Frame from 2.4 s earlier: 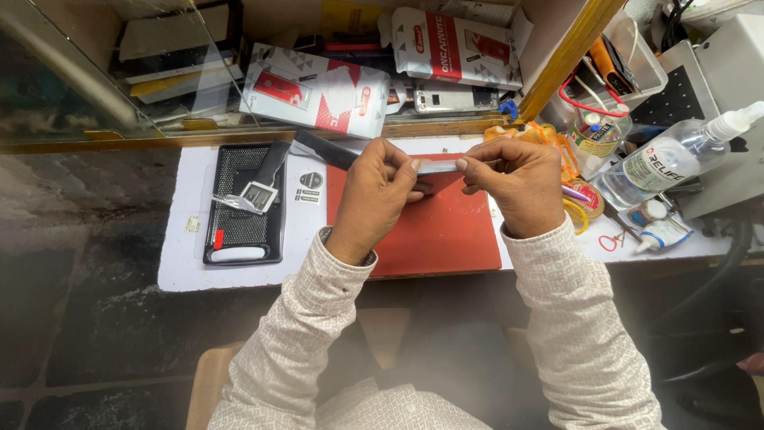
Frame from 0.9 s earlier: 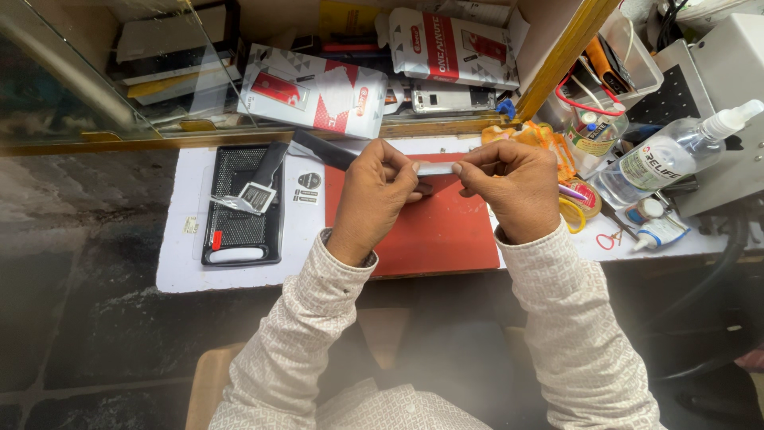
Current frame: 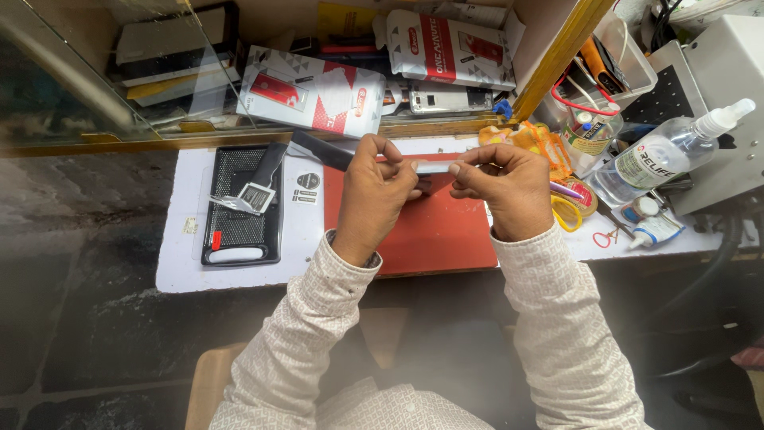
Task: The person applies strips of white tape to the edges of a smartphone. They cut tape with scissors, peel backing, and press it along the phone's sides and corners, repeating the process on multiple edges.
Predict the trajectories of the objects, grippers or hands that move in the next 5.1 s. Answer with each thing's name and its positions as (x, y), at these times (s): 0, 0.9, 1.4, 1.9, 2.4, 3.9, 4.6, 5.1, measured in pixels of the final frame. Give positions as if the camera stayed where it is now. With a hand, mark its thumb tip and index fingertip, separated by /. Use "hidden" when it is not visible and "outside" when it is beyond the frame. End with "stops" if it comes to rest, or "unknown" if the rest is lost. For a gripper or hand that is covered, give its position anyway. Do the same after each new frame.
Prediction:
strip of white tape: (433, 167) (433, 152) (434, 154) stops
left hand: (414, 161)/(398, 158) (410, 146)/(409, 145) (409, 147)/(408, 150) (410, 151)/(409, 152) stops
right hand: (457, 167)/(460, 163) (465, 145)/(459, 144) (463, 149)/(460, 149) stops

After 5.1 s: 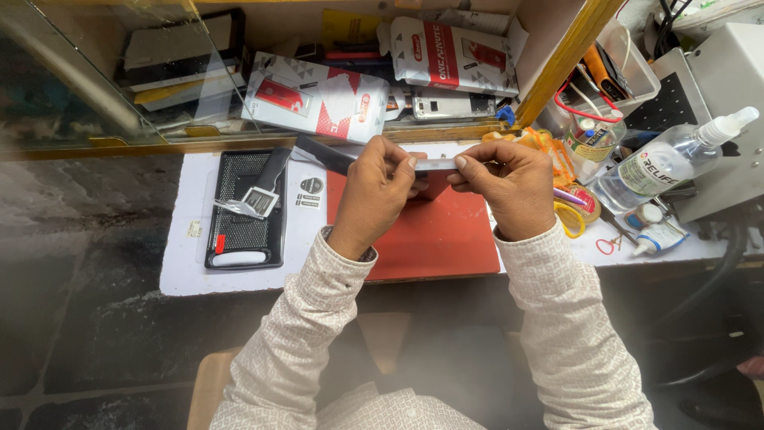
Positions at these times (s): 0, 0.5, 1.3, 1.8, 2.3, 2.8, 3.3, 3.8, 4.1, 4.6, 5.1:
black smartphone: (433, 178) (434, 177) (434, 178) (440, 178) (427, 168) (425, 154) (431, 155) (432, 156) (431, 162) (432, 161) (439, 158)
strip of white tape: (434, 165) (435, 164) (436, 165) (443, 161) (441, 143) (429, 124) (423, 129) (442, 133) (432, 139) (444, 141) (432, 144)
left hand: (412, 159)/(406, 161) (414, 157)/(408, 160) (410, 157)/(399, 152) (435, 156)/(417, 152) (417, 137)/(413, 131) (402, 114)/(410, 112) (440, 120)/(417, 124) (411, 125)/(420, 122) (413, 130)/(417, 124) (413, 134)/(416, 122) (436, 134)/(411, 121)
right hand: (462, 160)/(461, 157) (462, 159)/(460, 156) (463, 161)/(468, 143) (464, 156)/(465, 142) (432, 148)/(463, 123) (457, 119)/(467, 104) (455, 126)/(468, 114) (426, 135)/(477, 112) (445, 138)/(482, 117) (432, 144)/(482, 124) (460, 141)/(483, 131)

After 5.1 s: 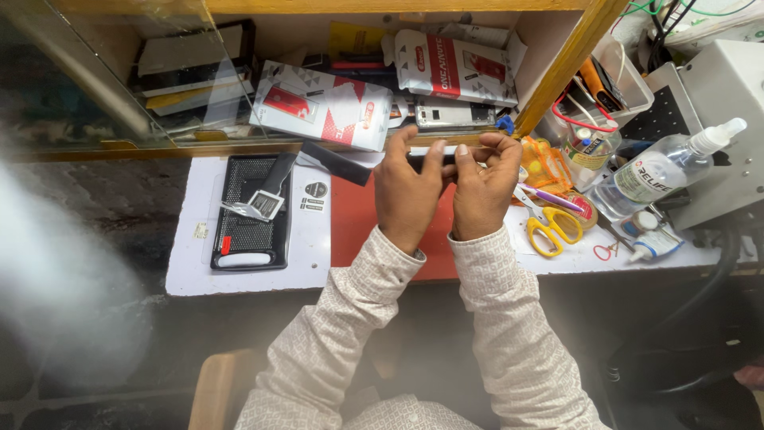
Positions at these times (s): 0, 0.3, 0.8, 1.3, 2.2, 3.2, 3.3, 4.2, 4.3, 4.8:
black smartphone: (442, 165) (435, 164) (439, 161) (437, 163) (446, 167) (446, 178) (440, 184) (440, 178) (439, 175) (437, 171)
strip of white tape: (434, 150) (434, 149) (439, 149) (436, 151) (446, 158) (451, 171) (437, 177) (441, 175) (441, 170) (439, 160)
left hand: (439, 141)/(414, 129) (409, 137)/(396, 108) (420, 140)/(396, 108) (410, 145)/(396, 112) (433, 144)/(409, 126) (414, 161)/(405, 137) (411, 164)/(409, 143) (413, 163)/(431, 153) (415, 158)/(429, 148) (422, 153)/(430, 166)
right hand: (461, 148)/(483, 139) (460, 147)/(482, 137) (461, 147)/(485, 136) (455, 144)/(488, 133) (470, 155)/(488, 141) (432, 165)/(478, 147) (449, 160)/(485, 143) (468, 163)/(476, 147) (473, 159)/(474, 148) (444, 153)/(454, 154)

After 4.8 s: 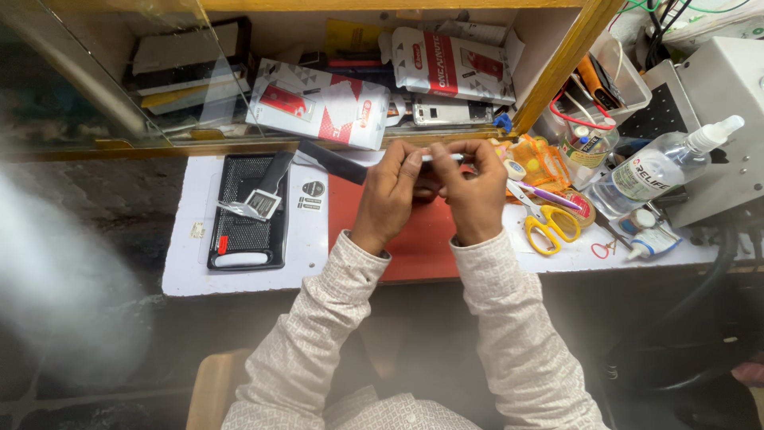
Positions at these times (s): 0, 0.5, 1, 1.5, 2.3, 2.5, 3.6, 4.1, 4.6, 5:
black smartphone: (432, 168) (434, 169) (391, 170) (401, 198) (404, 199) (407, 188) (406, 203) (405, 203) (391, 202) (395, 208)
strip of white tape: (434, 158) (435, 160) (368, 145) (390, 153) (428, 167) (437, 170) (415, 203) (418, 202) (396, 195) (404, 207)
left hand: (417, 151)/(425, 164) (428, 153)/(419, 168) (339, 143)/(359, 145) (336, 189)/(358, 192) (388, 217)/(364, 184) (398, 198)/(396, 197) (398, 216)/(398, 198) (397, 216)/(398, 198) (385, 209)/(384, 188) (392, 218)/(392, 199)
right hand: (439, 151)/(449, 151) (457, 142)/(440, 156) (413, 200)/(421, 181) (440, 208)/(445, 195) (435, 207)/(442, 191) (424, 178)/(427, 167) (421, 215)/(424, 198) (423, 218)/(427, 202) stops

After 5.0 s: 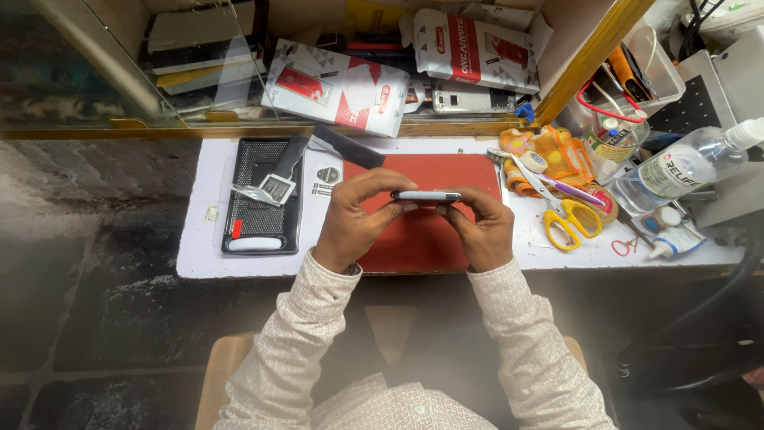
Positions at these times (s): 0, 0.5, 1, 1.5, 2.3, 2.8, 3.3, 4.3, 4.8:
black smartphone: (426, 199) (450, 187) (461, 181) (453, 178) (414, 210) (420, 210) (429, 211) stops
strip of white tape: (424, 196) (447, 182) (461, 178) (451, 172) hidden hidden hidden hidden hidden
roll of white tape: (534, 161) (534, 161) (534, 161) (534, 161) (534, 161) (534, 161) (537, 158) (471, 188) (468, 199)
left hand: (411, 207)/(413, 188) (431, 194)/(431, 177) (448, 190)/(448, 173) (437, 182)/(437, 165) (382, 218)/(367, 206) (400, 325)/(387, 310) (411, 337)/(398, 331) (453, 188)/(445, 189) (445, 192)/(442, 196)
right hand: (442, 211)/(444, 194) (480, 193)/(470, 178) (495, 176)/(481, 173) (491, 181)/(475, 169) (413, 200)/(402, 180) (431, 210)/(422, 190) (549, 173)/(550, 158) (471, 202)/(474, 186) (464, 206)/(467, 198)

